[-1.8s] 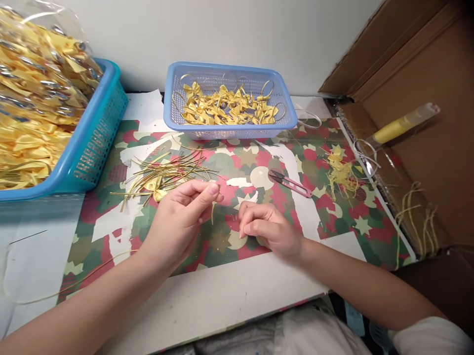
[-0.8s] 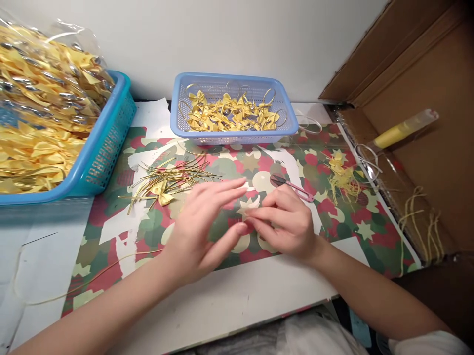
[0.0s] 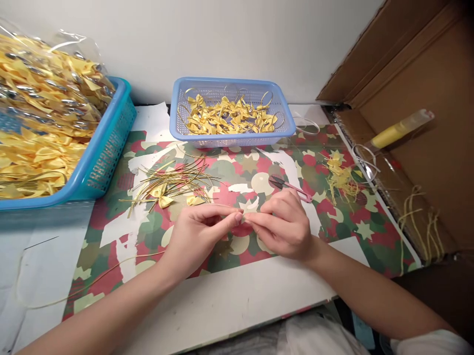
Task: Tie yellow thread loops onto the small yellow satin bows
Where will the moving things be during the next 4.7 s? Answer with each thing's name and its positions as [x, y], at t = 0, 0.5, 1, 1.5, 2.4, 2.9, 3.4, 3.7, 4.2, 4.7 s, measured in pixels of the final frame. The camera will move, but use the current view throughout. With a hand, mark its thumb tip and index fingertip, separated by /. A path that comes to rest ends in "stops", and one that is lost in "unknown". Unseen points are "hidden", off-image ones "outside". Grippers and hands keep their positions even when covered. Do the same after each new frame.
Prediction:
long yellow thread: [243, 218] [245, 219] [242, 219] [242, 223] [240, 222] [240, 223] [242, 223] [238, 219] [230, 211] [244, 213]
left hand: [244, 216]/[244, 220] [248, 221]/[245, 230] [240, 214]/[236, 230] [238, 222]/[234, 242] [235, 216]/[229, 235] [239, 217]/[230, 239] [237, 213]/[230, 236] [224, 203]/[214, 230] [218, 199]/[207, 224] [227, 199]/[242, 228]
right hand: [254, 215]/[246, 223] [246, 223]/[243, 217] [246, 218]/[250, 224] [245, 218]/[248, 225] [252, 221]/[248, 225] [241, 222]/[247, 226] [244, 224]/[251, 227] [245, 226]/[254, 226] [249, 223]/[252, 217] [245, 224]/[240, 214]

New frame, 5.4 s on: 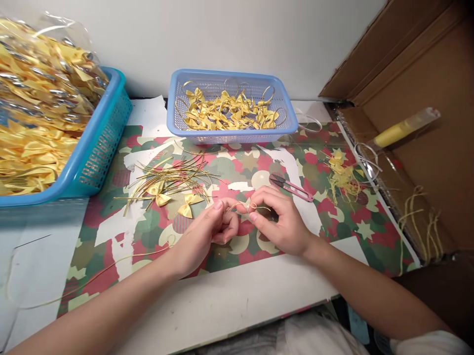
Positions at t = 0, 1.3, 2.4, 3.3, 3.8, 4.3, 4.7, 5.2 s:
long yellow thread: [250, 207] [245, 213] [246, 218] [247, 222] [248, 224] [252, 214] [257, 193] [248, 208]
left hand: [225, 199]/[243, 215] [240, 215]/[228, 237] [251, 221]/[246, 241] [247, 226]/[243, 246] [246, 228]/[245, 244] [245, 226]/[248, 238] [239, 216]/[250, 207] [182, 233]/[217, 184]
right hand: [252, 215]/[253, 219] [252, 209]/[252, 207] [251, 215]/[258, 216] [257, 222]/[251, 226] [255, 218]/[253, 223] [258, 207]/[267, 199] [275, 192]/[276, 184] [262, 202]/[261, 201]

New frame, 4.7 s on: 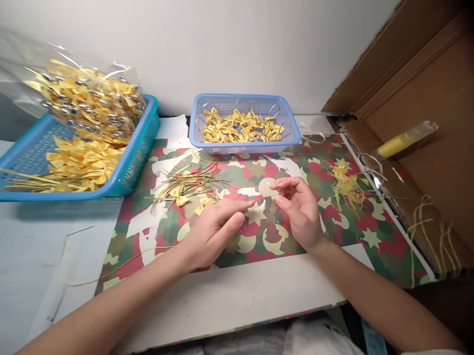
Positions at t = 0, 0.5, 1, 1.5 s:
long yellow thread: [264, 196] [255, 209] [199, 236] [215, 227]
left hand: [248, 214]/[257, 209] [206, 218]/[231, 185] [178, 250]/[190, 215] [175, 282]/[188, 244]
right hand: [280, 196]/[280, 188] [268, 204]/[267, 203] [228, 237]/[219, 232] [259, 245]/[247, 233]

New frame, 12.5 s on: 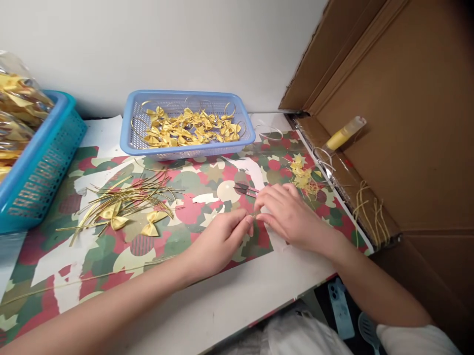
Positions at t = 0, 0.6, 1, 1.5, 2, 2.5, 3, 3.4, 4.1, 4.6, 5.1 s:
long yellow thread: [254, 218] [249, 216] [248, 210] [241, 208] [250, 215] stops
left hand: [254, 216]/[247, 238] [247, 212]/[243, 235] [244, 209]/[241, 232] [235, 200]/[233, 222] [249, 214]/[253, 218] [251, 218]/[249, 230] [243, 213]/[242, 227] [241, 216]/[239, 233] [241, 216]/[240, 232] [242, 219]/[241, 236] [243, 213]/[241, 228]
right hand: [258, 210]/[258, 212] [252, 209]/[252, 217] [251, 211]/[247, 209] [253, 207]/[252, 215] [261, 212]/[251, 222] [250, 221]/[250, 220] [249, 217]/[256, 221] [251, 219]/[257, 222] [253, 216]/[253, 221] [254, 216]/[250, 221] [255, 217]/[255, 222]

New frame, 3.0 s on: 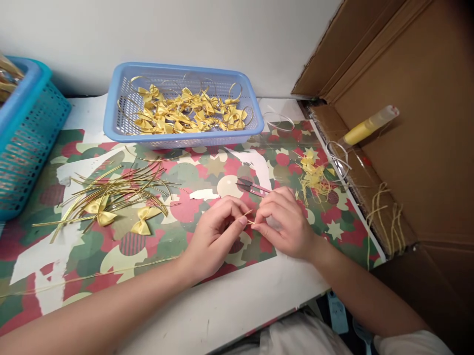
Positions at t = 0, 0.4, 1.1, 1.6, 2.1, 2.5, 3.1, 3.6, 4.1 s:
long yellow thread: [250, 221] [250, 224] [249, 222] [250, 224] [251, 221] [253, 222] [250, 217] [258, 222] [244, 206]
left hand: [246, 215]/[244, 231] [243, 218]/[240, 238] [243, 218]/[241, 236] [244, 222]/[242, 241] [246, 216]/[242, 232] [242, 213]/[232, 237] [244, 211]/[246, 225] [258, 226]/[261, 230] [246, 215]/[243, 226]
right hand: [252, 220]/[260, 225] [254, 222]/[261, 227] [257, 219]/[257, 225] [258, 219]/[253, 225] [259, 221]/[259, 227] [265, 214]/[271, 224] [260, 215]/[265, 224] [265, 217]/[265, 225] [261, 216]/[259, 220]

